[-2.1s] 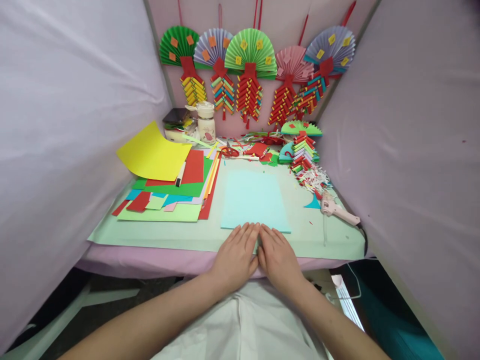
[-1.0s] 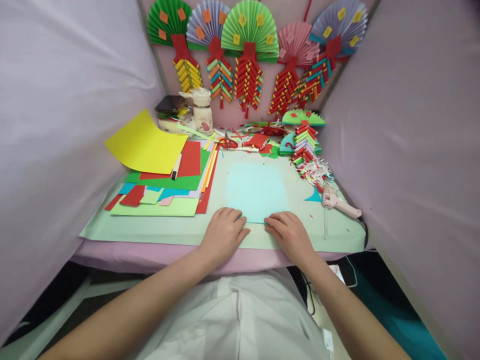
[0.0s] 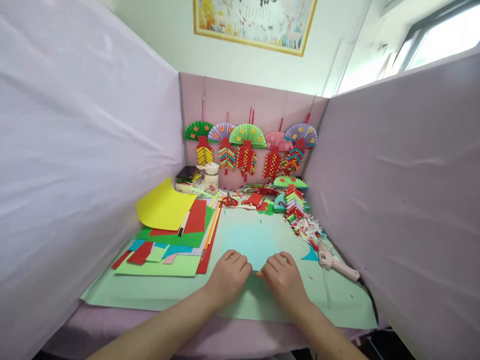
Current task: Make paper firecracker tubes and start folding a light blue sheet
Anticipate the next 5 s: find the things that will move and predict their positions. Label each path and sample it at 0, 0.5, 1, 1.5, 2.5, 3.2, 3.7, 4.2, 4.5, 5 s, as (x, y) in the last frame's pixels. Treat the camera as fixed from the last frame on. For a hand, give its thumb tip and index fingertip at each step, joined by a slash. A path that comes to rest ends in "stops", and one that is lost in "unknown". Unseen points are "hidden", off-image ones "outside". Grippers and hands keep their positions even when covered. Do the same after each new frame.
light blue paper sheet: (251, 245) (249, 252) (246, 258) (246, 264) (241, 261) (272, 266) (294, 243) (250, 250) stops
left hand: (250, 268)/(247, 274) (238, 273)/(240, 280) (226, 273)/(223, 286) (210, 284)/(211, 294) (197, 295)/(205, 298) (236, 315)/(243, 314) (232, 313)/(238, 318) (235, 305)/(245, 298) (244, 285)/(248, 288) (232, 281)/(236, 289)
right hand: (260, 266)/(266, 275) (268, 274)/(266, 281) (274, 279)/(277, 290) (285, 289)/(290, 301) (303, 302)/(306, 305) (280, 285)/(281, 273) (279, 277)/(274, 277) (256, 284)/(253, 285) (255, 284)/(252, 284) (264, 283)/(259, 283)

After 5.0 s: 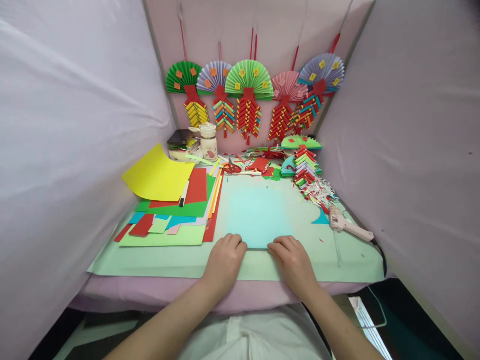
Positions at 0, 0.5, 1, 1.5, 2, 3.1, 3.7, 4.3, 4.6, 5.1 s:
left hand: (239, 249)/(243, 255) (232, 242)/(235, 250) (230, 241)/(228, 248) (232, 238)/(227, 243) (230, 235)/(226, 242) (252, 242)/(251, 248) (247, 238)/(240, 244) (243, 236)/(235, 242) (244, 237)/(234, 243) (240, 238)/(233, 242)
right hand: (272, 249)/(267, 248) (281, 243)/(281, 249) (295, 243)/(295, 248) (293, 242)/(295, 248) (292, 229)/(289, 224) (272, 244)/(272, 250) (280, 240)/(286, 246) (284, 239)/(292, 247) stops

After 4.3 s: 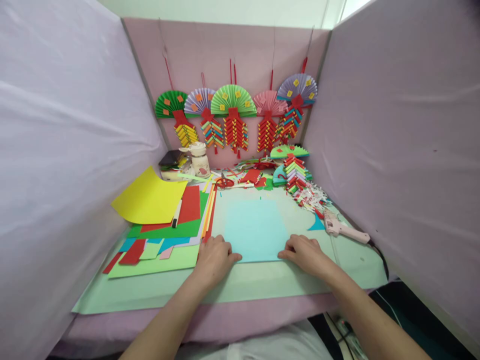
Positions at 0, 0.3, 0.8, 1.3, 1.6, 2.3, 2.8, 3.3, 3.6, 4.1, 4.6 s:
left hand: (239, 252)/(231, 259) (240, 253)/(230, 260) (236, 254)/(229, 259) (236, 256)/(227, 258) (236, 255)/(227, 259) (235, 256)/(224, 259) (233, 274)/(243, 268) (261, 287)/(257, 257) (264, 284)/(259, 261) (263, 283)/(263, 260) (257, 285)/(253, 260)
right hand: (281, 251)/(290, 258) (281, 252)/(291, 259) (281, 254)/(293, 259) (284, 252)/(296, 259) (288, 252)/(301, 259) (289, 252)/(299, 258) (292, 264)/(285, 263) (278, 285)/(275, 259) (275, 279)/(273, 263) (269, 279)/(263, 258) (276, 278)/(271, 258)

